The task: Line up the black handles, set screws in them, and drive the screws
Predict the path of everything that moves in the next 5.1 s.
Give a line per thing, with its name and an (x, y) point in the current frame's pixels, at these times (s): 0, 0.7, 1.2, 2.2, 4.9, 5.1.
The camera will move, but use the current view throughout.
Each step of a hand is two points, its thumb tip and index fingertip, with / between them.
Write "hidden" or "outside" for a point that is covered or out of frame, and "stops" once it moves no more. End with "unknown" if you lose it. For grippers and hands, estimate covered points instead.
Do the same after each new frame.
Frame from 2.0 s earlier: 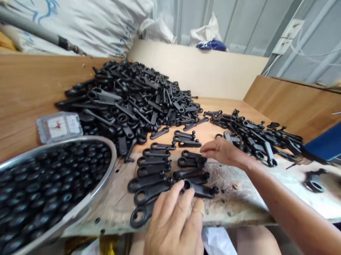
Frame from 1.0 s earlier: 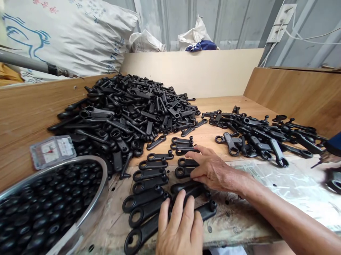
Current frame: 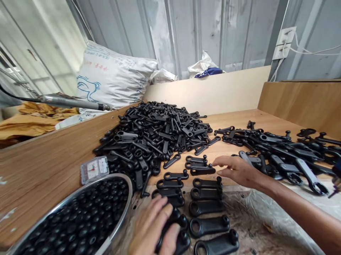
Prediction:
left hand: (163, 214)/(165, 198) (162, 188)/(161, 181) (180, 173)/(183, 178) (167, 169)/(171, 171) unknown
right hand: (218, 172)/(209, 168) (213, 178)/(213, 178) (204, 159)/(203, 154) unknown

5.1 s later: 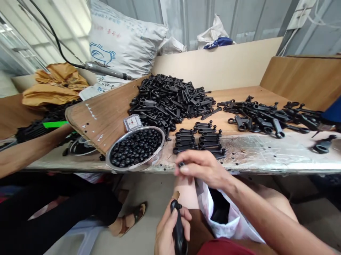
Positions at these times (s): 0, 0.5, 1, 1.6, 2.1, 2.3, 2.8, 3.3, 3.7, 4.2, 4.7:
black crank handle: hidden hidden hidden hidden hidden hidden (184, 117) (183, 126) (187, 125) stops
black crank handle: (188, 157) (188, 157) (188, 157) (188, 157) (188, 157) (188, 157) (189, 160) (191, 163) (194, 160) (197, 158) (200, 155)
black crank handle: (178, 228) (235, 217) (236, 203) (236, 207) (243, 206) (230, 189) hidden hidden hidden hidden hidden
black ball knob: (182, 165) (252, 196) (251, 198) (248, 203) (247, 202) (237, 177) hidden hidden hidden hidden hidden
black crank handle: hidden hidden hidden hidden hidden hidden hidden (231, 119) (231, 119) (237, 118) (241, 124)
left hand: (176, 206)/(181, 199) (238, 195)/(227, 182) (241, 199)/(224, 183) (239, 206)/(228, 187) (241, 209)/(237, 184) (231, 172)/(230, 169) unknown
right hand: (178, 168)/(172, 165) (256, 203)/(244, 199) (253, 204)/(244, 202) (252, 205)/(245, 204) (248, 201)/(241, 200) (235, 183)/(229, 183) (189, 116)/(193, 119) (186, 125)/(190, 127) (191, 124)/(193, 125) (237, 126)/(235, 125) (251, 133)/(241, 130)

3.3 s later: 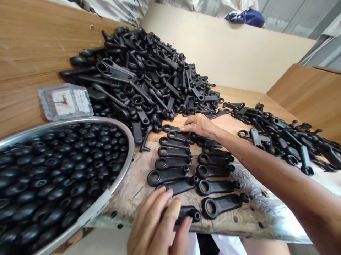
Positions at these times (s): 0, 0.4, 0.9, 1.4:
black crank handle: (176, 130) (184, 130) (188, 130) (188, 130)
black crank handle: (181, 214) (191, 205) (202, 218) (219, 238)
black crank handle: (248, 135) (248, 135) (257, 136) (280, 155)
left hand: (181, 215)/(185, 200) (189, 203)/(193, 193) unknown
right hand: (181, 129)/(186, 132) (190, 130)/(192, 130) (255, 148)/(251, 143) (296, 175)/(274, 163)

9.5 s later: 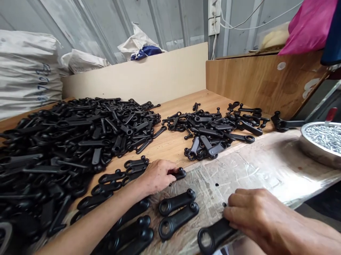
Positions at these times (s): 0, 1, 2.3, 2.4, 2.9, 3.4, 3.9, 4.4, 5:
black crank handle: (194, 147) (190, 152) (172, 165) (172, 165) (172, 165) (172, 165) (171, 174) (171, 175) hidden
black crank handle: hidden hidden (155, 160) (155, 159) (160, 143) (174, 157) (174, 165) (170, 167) hidden
black crank handle: hidden (215, 143) (210, 174) (210, 175) (210, 174) (212, 173) (214, 174) (229, 177) hidden
black crank handle: (207, 145) (207, 145) (207, 145) (207, 145) (207, 145) (207, 145) (207, 145) (207, 145) (201, 149)
left hand: (172, 178)/(176, 180) (189, 157)/(186, 160) (162, 149)/(157, 147) (162, 148)/(158, 147) (162, 134)/(158, 135) (172, 151)/(168, 152) (177, 168)/(173, 168) (177, 152)/(181, 156) (239, 184)/(239, 186)
right hand: (234, 215)/(242, 231) (218, 145)/(219, 149) (226, 177)/(223, 176) (225, 178)/(222, 178) (228, 179)/(221, 178) (225, 181)/(225, 175) (230, 181)/(227, 176) (234, 162)/(226, 172) (211, 146)/(206, 155)

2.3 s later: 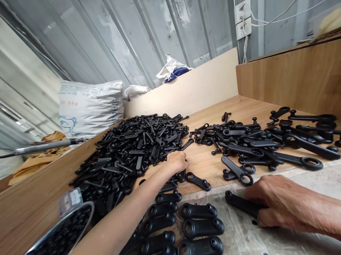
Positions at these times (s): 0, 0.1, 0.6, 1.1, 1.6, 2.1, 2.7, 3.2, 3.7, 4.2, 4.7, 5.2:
black crank handle: (198, 181) (198, 181) (198, 181) (198, 181) (197, 193) (197, 194) hidden hidden hidden hidden hidden hidden
black crank handle: (182, 174) (183, 172) (188, 156) (201, 173) (200, 183) (196, 185) hidden hidden hidden hidden hidden hidden
black crank handle: (244, 205) (244, 205) (245, 204) (248, 204) (250, 205) (274, 216) hidden hidden hidden hidden hidden hidden
black crank handle: hidden hidden hidden hidden hidden hidden hidden (195, 151) (195, 169) (195, 176) stops
black crank handle: (237, 171) (237, 171) (237, 171) (237, 171) (237, 171) (237, 171) (230, 172) (229, 171) (229, 169) (232, 166) (245, 147) (200, 166)
black crank handle: (234, 174) (234, 174) (234, 174) (234, 174) (234, 174) (234, 174) (234, 174) (234, 174) (234, 174) (234, 174) (237, 170) (239, 166)
left hand: (189, 162)/(185, 160) (190, 161)/(186, 159) (189, 147)/(186, 147) (200, 166)/(195, 166) (204, 186)/(200, 186) (203, 169)/(208, 174) (293, 234)/(295, 235) (199, 159)/(207, 155) (201, 169)/(200, 167) (214, 162)/(207, 165) (251, 141)/(250, 141) (205, 166)/(200, 168)
right hand: (269, 215)/(265, 213) (269, 216)/(263, 214) (272, 220)/(262, 214) (267, 221)/(268, 212) (277, 224)/(272, 214) (282, 197)/(270, 207) (244, 170)/(238, 178) unknown

